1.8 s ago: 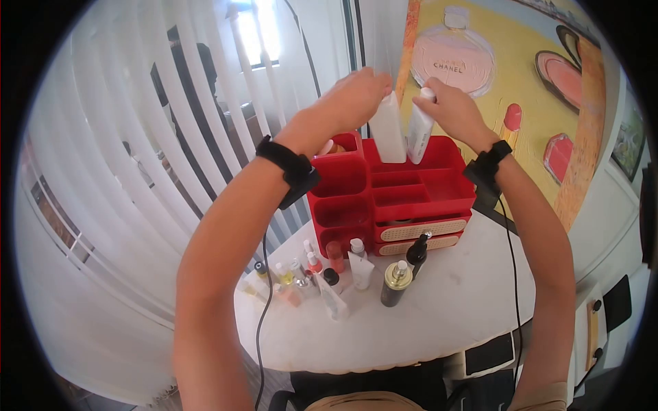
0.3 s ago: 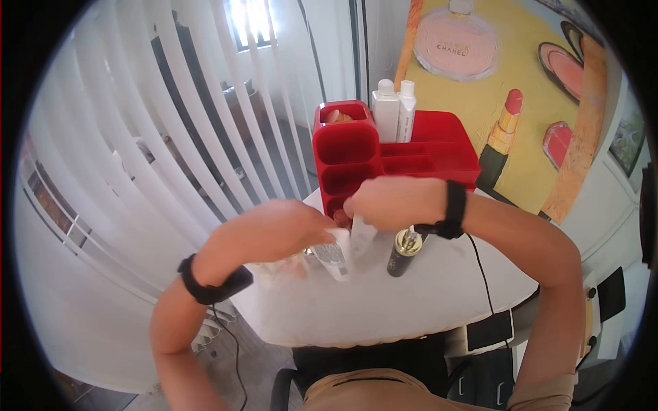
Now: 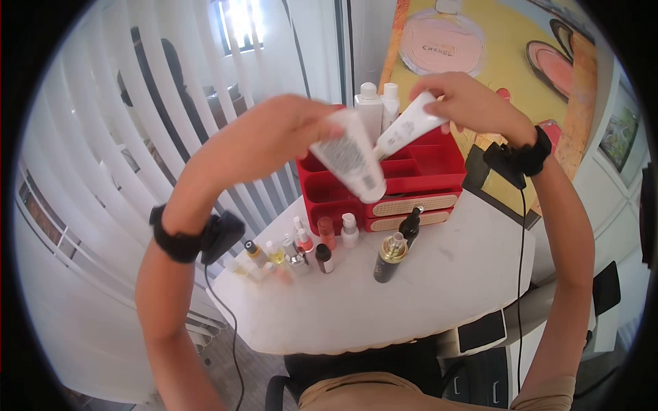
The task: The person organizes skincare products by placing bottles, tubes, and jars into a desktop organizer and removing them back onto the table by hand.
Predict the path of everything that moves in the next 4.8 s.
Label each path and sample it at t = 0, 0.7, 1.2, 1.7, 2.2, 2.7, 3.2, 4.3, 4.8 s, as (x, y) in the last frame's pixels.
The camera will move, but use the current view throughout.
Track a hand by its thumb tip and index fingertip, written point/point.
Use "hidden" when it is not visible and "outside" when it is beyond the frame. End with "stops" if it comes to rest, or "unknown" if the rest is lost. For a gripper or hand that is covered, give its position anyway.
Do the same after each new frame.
large white tube with printed text: (351, 156) (417, 120) (410, 109) stops
slim black bottle: (409, 228) (409, 228) (409, 228) (426, 202) (447, 88) hidden hidden hidden (442, 98)
dark bottle with gold top: (389, 258) (389, 258) (389, 258) (391, 258) (449, 124) (440, 118) (433, 124) (431, 112) (431, 112)
small white pump bottle: (350, 231) (350, 231) (350, 231) (350, 231) (350, 231) (350, 231) (350, 231) (365, 220) (428, 126)
small brown bottle with black cap: (325, 258) (325, 258) (325, 258) (325, 258) (325, 258) (325, 258) (325, 258) (334, 261) (424, 148)
left hand: (342, 129)/(335, 126) (415, 105)/(414, 95) (419, 213)/(414, 199) (400, 246)/(401, 237) (450, 92)/(442, 88) (452, 84)/(444, 81) (445, 91)/(438, 87) (320, 252)/(327, 244) (419, 148)/(418, 135)
right hand: (433, 113)/(417, 107) (421, 98)/(410, 99) (432, 197)/(428, 181) (431, 192)/(432, 186) (441, 91)/(442, 92) (444, 104)/(434, 102) (429, 128)/(434, 112) (366, 211)/(366, 194) (422, 120)/(426, 113)

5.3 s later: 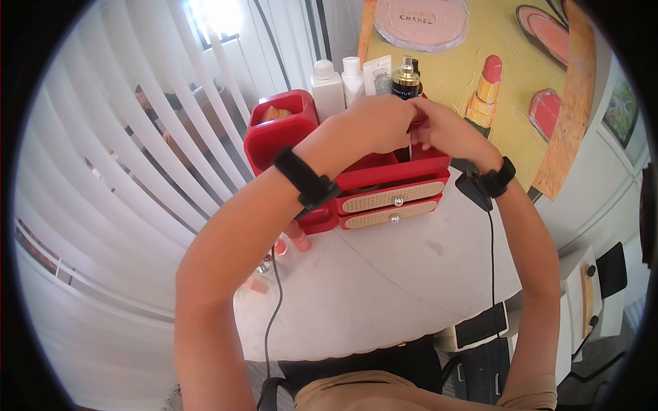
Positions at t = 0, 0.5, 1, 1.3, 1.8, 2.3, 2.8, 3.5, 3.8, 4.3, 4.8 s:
coral pink bottle: (298, 237) (298, 237) (303, 244) (431, 121) (434, 114) hidden hidden hidden hidden hidden hidden
clear bottle with silver cap: (267, 265) (267, 265) (269, 267) (369, 173) (422, 132) (420, 112) stops
peach foundation bottle: (258, 285) (258, 285) (258, 285) (258, 285) (258, 285) (258, 285) (245, 280) (456, 140) (440, 138) (448, 143) (436, 152)
clear flat bottle with white label: (226, 283) (226, 283) (226, 283) (226, 283) (226, 283) (226, 283) (226, 283) (243, 287) (302, 217) (427, 146) (427, 132)
left hand: (399, 139)/(399, 125) (259, 240)/(264, 215) (258, 267)/(265, 254) (354, 157)/(347, 139) (420, 114)/(426, 105) (297, 153)/(301, 126) (212, 283)/(209, 275) (234, 282)/(226, 273) (286, 203)/(268, 199) (440, 134)/(430, 124) (240, 237)/(241, 222)
right hand: (416, 129)/(402, 109) (371, 182)/(365, 159) (305, 253)/(301, 231) (433, 119)/(437, 104) (433, 122)/(425, 112) (450, 122)/(438, 95) (249, 288)/(242, 276) (453, 124)/(463, 115) (433, 124)/(443, 114) (445, 148)/(450, 123) (324, 250)/(312, 228)

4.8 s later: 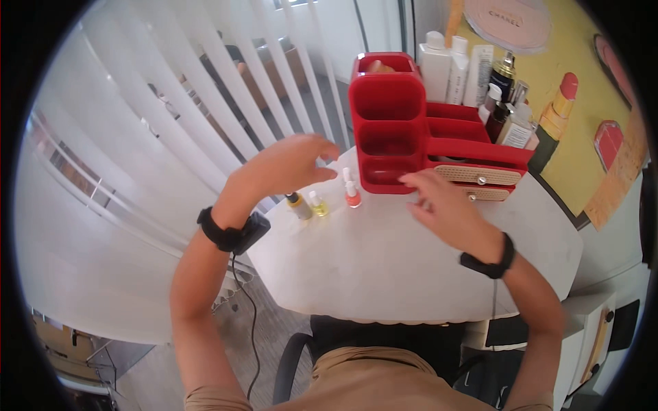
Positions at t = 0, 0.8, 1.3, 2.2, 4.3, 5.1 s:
coral nail polish: (353, 196) (452, 121) (474, 128) stops
amber bottle with black cap: (298, 206) (311, 215) (446, 114) (446, 103) (439, 97) (439, 97)
yellow nail oil bottle: (318, 206) (330, 195) (462, 100) (466, 110) stops
left hand: (330, 173)/(334, 160) (325, 190)/(316, 181) (471, 81)/(449, 76) (462, 87)/(455, 78) unknown
right hand: (413, 205)/(406, 181) (462, 116)/(460, 106) (485, 123)/(485, 106) (516, 149)/(516, 123) (450, 254)/(441, 235) (439, 288)/(430, 270)

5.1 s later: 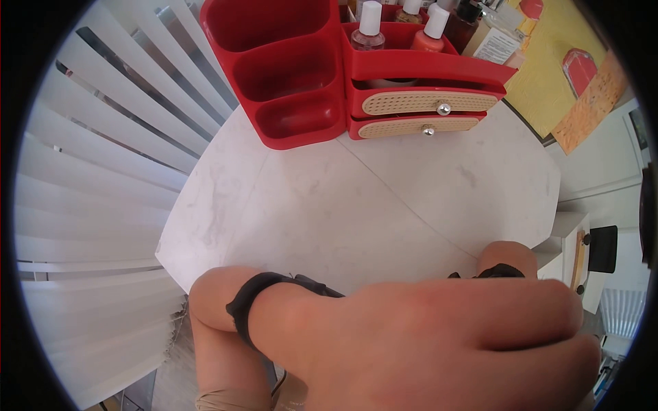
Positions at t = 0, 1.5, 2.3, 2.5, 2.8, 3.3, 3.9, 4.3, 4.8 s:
right hand: (410, 328)/(392, 307) (422, 369)/(402, 353) outside outside (366, 408)/outside (396, 395)/(352, 409) (393, 409)/outside outside outside

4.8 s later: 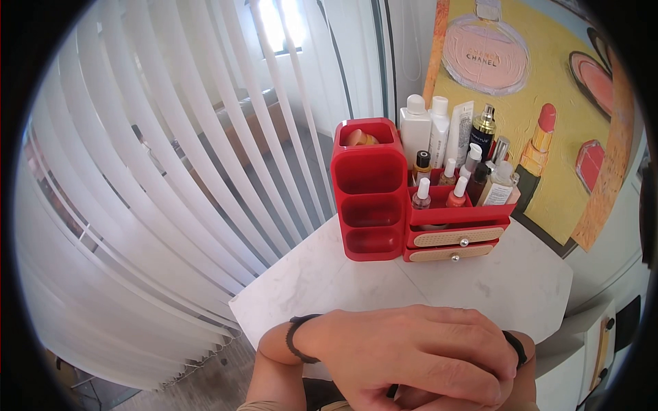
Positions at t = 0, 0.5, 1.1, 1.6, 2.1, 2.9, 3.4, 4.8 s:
small orange jar: (361, 139) (361, 139) (361, 139) hidden hidden hidden (383, 124) hidden
left hand: outside/(490, 394) outside/(488, 398) (433, 410)/(482, 391) (379, 134)/(360, 136) (387, 135)/(366, 123) (379, 135)/(361, 137) (387, 135)/(381, 125) (436, 182)/(430, 164)
right hand: (373, 406)/(357, 391) outside/(360, 409) outside outside outside outside outside outside/(408, 403)

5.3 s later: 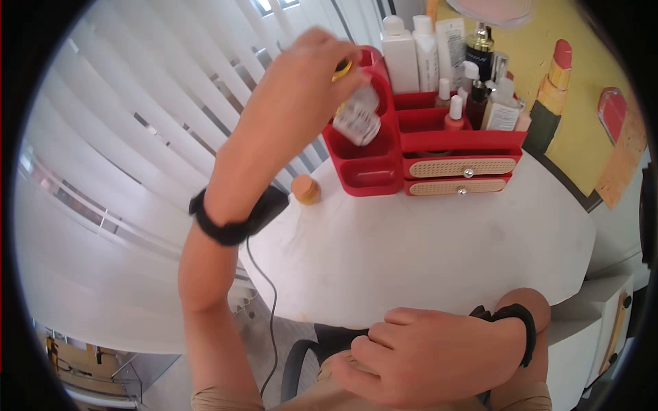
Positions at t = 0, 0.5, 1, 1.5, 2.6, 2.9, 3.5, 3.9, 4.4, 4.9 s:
wide white bottle: (399, 55) (399, 55) (399, 55) (399, 55) (325, 115) (303, 231) stops
slim white bottle: (427, 53) (427, 53) (427, 53) (427, 53) (378, 97) (331, 220) (325, 215) stops
coral nail polish: (454, 116) (454, 116) (454, 116) (454, 116) (454, 116) (454, 116) (454, 116) (442, 119) (323, 212) (252, 213)
amber bottle with black cap: (355, 84) (328, 195) (326, 191) (326, 191) (326, 191) hidden hidden hidden hidden hidden
clear nail polish: (358, 123) (327, 211) (297, 223) (296, 222) (296, 222) hidden hidden hidden hidden hidden
left hand: (360, 82)/(349, 75) (334, 189)/(333, 171) (303, 204)/(302, 184) (392, 32)/(383, 14) (384, 24)/(339, 29) (339, 193)/(320, 189) (312, 197)/(307, 182) (242, 139)/(275, 131) (194, 131)/(237, 121) (221, 128)/(262, 121)
right hand: (381, 369)/(373, 356) (370, 365)/(348, 352) (371, 363)/(348, 351) (385, 356)/(376, 344) (388, 359)/(369, 345) (368, 351)/(352, 336) (332, 235)/(326, 196) (449, 101)/(453, 102) (367, 200)/(369, 192) (425, 89)/(425, 78)

